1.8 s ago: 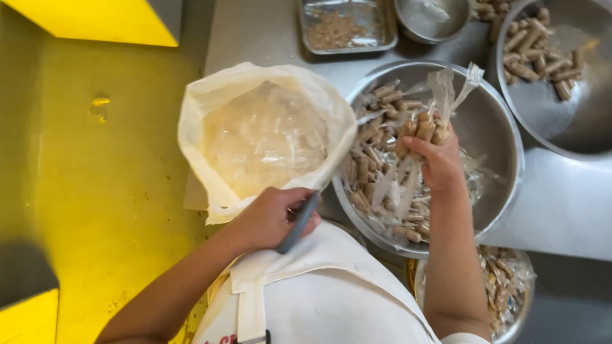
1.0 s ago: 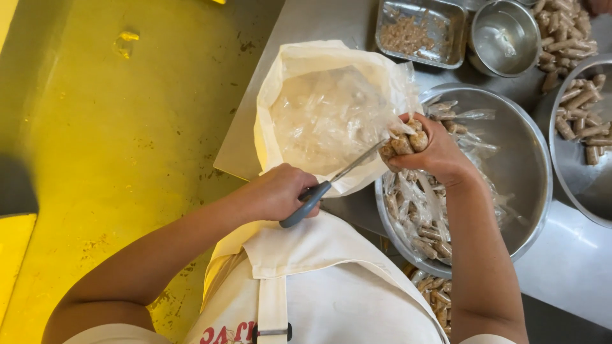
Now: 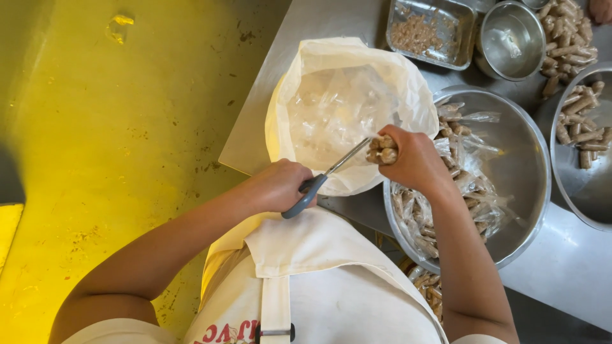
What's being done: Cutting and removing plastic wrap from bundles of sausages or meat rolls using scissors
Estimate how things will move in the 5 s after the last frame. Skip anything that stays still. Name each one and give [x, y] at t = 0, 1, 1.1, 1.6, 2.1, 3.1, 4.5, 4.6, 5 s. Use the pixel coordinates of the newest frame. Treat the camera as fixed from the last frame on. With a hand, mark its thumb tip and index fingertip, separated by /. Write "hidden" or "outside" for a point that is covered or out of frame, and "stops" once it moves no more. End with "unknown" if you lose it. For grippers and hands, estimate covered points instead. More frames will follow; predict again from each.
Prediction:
grey-handled scissors: [322, 177] [368, 197] [367, 193] [362, 189] [359, 183] [354, 178] [343, 162] [351, 162] [367, 169]
bunch of plastic-wrapped sausages: [383, 150] [447, 102] [444, 105] [437, 113] [427, 120] [416, 129] hidden hidden hidden
left hand: [316, 202]/[305, 199] [368, 222]/[365, 230] [368, 218]/[367, 226] [364, 213]/[361, 220] [362, 206]/[360, 214] [359, 198]/[357, 205] [350, 180]/[347, 184] [358, 180]/[355, 184] [375, 185]/[371, 189]
right hand: [380, 169]/[375, 143] [453, 93]/[449, 88] [449, 94]/[444, 90] [442, 102]/[441, 96] [436, 107]/[430, 104] [426, 117]/[423, 113] [435, 165]/[454, 172] [438, 168]/[453, 173] [450, 177]/[453, 166]

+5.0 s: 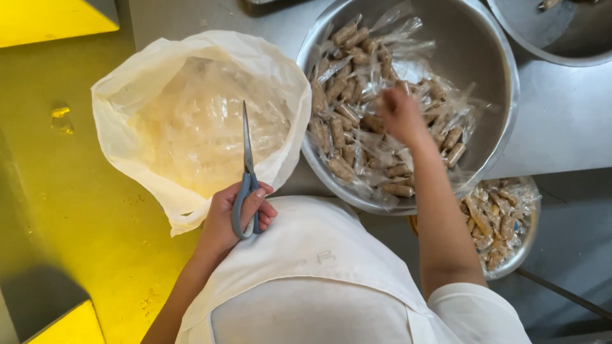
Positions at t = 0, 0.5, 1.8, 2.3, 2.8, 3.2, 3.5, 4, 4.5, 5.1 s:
grey-handled scissors: [249, 176] [274, 181] [286, 180] [269, 193] [225, 190] [209, 204] [208, 209] [220, 208] [206, 206] [186, 210]
bunch of plastic-wrapped sausages: [384, 101] [355, 90] [344, 93] [351, 58] [283, 108] [261, 103] [253, 108] [267, 116] [266, 135] [254, 136]
left hand: [263, 190]/[269, 191] [288, 195]/[292, 194] [303, 195]/[304, 193] [280, 213]/[277, 193] [233, 220]/[226, 219] [217, 238]/[225, 236] [217, 242]/[225, 239] [224, 236]/[223, 231] [213, 235]/[215, 239] [193, 233]/[199, 237]
right hand: [382, 112]/[380, 98] [358, 104]/[356, 88] [344, 108]/[340, 82] [326, 84]/[341, 37] [274, 143]/[269, 105] [252, 125]/[258, 93] [246, 127]/[250, 99] [268, 132]/[270, 110] [276, 140]/[264, 128] [253, 161]/[246, 133]

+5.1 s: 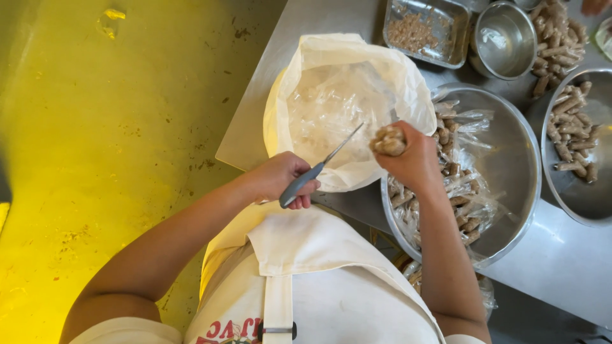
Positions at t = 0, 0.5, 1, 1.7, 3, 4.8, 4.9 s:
grey-handled scissors: [319, 167] [353, 195] [356, 181] [353, 177] [353, 187] [311, 160] [319, 161]
bunch of plastic-wrapped sausages: [388, 141] [432, 109] [424, 112] [417, 118] [425, 132] hidden hidden
left hand: [317, 188]/[313, 194] [349, 222]/[346, 225] [356, 203]/[353, 210] [356, 202]/[350, 205] [357, 211]/[354, 217] [318, 179]/[315, 183] [325, 182]/[322, 185]
right hand: [374, 159]/[380, 136] [446, 97]/[434, 92] [437, 99]/[424, 91] [433, 105]/[420, 106] [434, 121]/[438, 119] [581, 176]/outside [503, 169]/[541, 175]

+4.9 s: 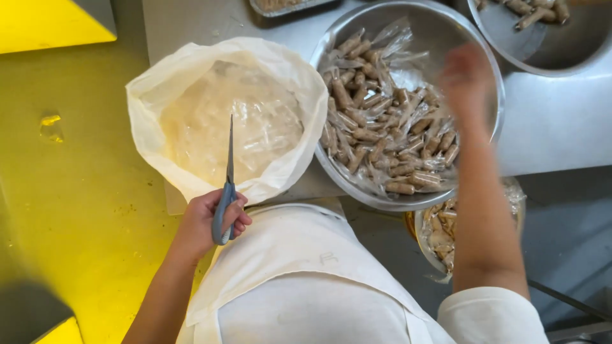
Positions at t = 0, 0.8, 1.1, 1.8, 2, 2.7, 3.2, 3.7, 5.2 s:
grey-handled scissors: [229, 187] [285, 177] [298, 175] [320, 172] [321, 172] [282, 174] [281, 184] [243, 188] [226, 195]
bunch of plastic-wrapped sausages: hidden [410, 108] [344, 94] [347, 125] [352, 116] [366, 110] [365, 102] [303, 123] [268, 148]
left hand: [244, 204]/[246, 206] [298, 192]/[296, 191] [312, 191]/[308, 190] [331, 188]/[328, 188] [333, 189]/[329, 187] [293, 192]/[291, 190] [286, 210]/[280, 192] [247, 216]/[242, 217] [227, 221]/[228, 218]
right hand: [442, 76]/[481, 61] [403, 122]/[403, 100] [335, 112]/[348, 97] [351, 140]/[351, 120] [354, 130]/[358, 96] [361, 126]/[371, 103] [345, 125]/[356, 86] [294, 155]/[295, 115] [271, 166]/[266, 142]

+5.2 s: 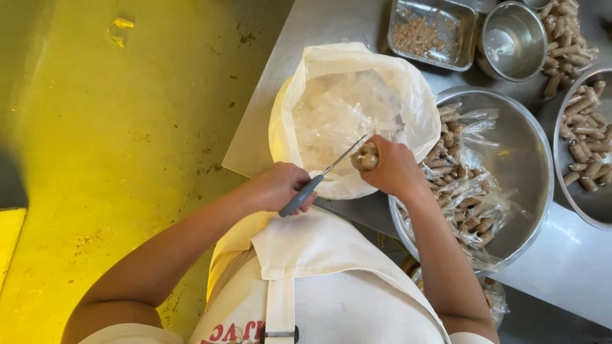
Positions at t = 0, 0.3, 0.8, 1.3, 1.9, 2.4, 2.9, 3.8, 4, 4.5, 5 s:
grey-handled scissors: [319, 178] [336, 182] [362, 190] [361, 188] [350, 177] [349, 184] [355, 185] [324, 174] [290, 148] [271, 96] [308, 90]
bunch of plastic-wrapped sausages: [365, 157] [426, 112] [438, 116] [429, 118] [420, 122] [423, 127] [487, 144] [441, 156] hidden hidden hidden
left hand: [310, 200]/[308, 198] [336, 205]/[338, 209] [363, 215]/[363, 223] [361, 213]/[361, 226] [353, 199]/[351, 207] [352, 204]/[351, 212] [358, 206]/[354, 218] [328, 198]/[325, 201] [299, 173]/[298, 155] [286, 113]/[276, 90] [323, 110]/[315, 90]
right hand: [361, 173]/[364, 151] [407, 120]/[412, 103] [448, 105]/[445, 90] [432, 111]/[440, 96] [422, 113]/[422, 98] [429, 117]/[427, 111] [490, 128]/[493, 126] [426, 165]/[444, 149] [552, 164]/[600, 168] [450, 166]/[481, 142] [465, 158]/[471, 148]

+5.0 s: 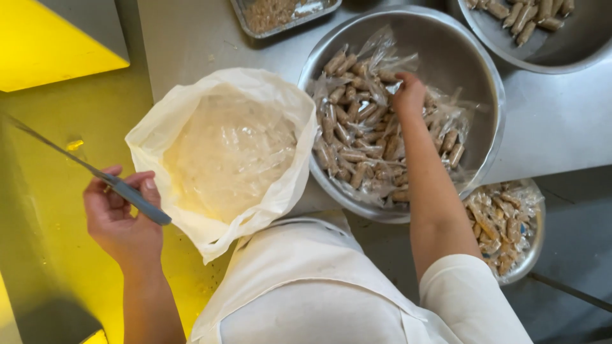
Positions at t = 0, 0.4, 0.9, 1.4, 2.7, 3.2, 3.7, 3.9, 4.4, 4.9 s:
grey-handled scissors: [109, 180] [170, 151] [219, 144] [231, 151] [273, 179] [291, 183] [292, 181] [283, 179] [257, 171] [265, 205]
single sausage: [390, 75] [400, 77] [418, 76] hidden hidden hidden hidden hidden hidden hidden
bunch of plastic-wrapped sausages: hidden hidden hidden hidden [378, 123] [361, 174] [375, 127] [440, 62] [383, 88] [327, 117]
left hand: [145, 181]/[118, 173] [198, 158]/[176, 144] [239, 152]/[217, 134] [246, 161]/[228, 142] [259, 195]/[266, 169] [275, 197]/[282, 171] [278, 196]/[283, 172] [263, 201]/[275, 170] [269, 192]/[259, 170] [269, 232]/[257, 225]
right hand: [398, 86]/[396, 74] [397, 83]/[398, 79] [401, 84]/[419, 77] [491, 14]/[519, 12] [384, 134]/[380, 122] [366, 178]/[356, 165] [379, 132]/[381, 116] [422, 87]/[426, 61] [381, 102]/[388, 84] [319, 152]/[318, 106]

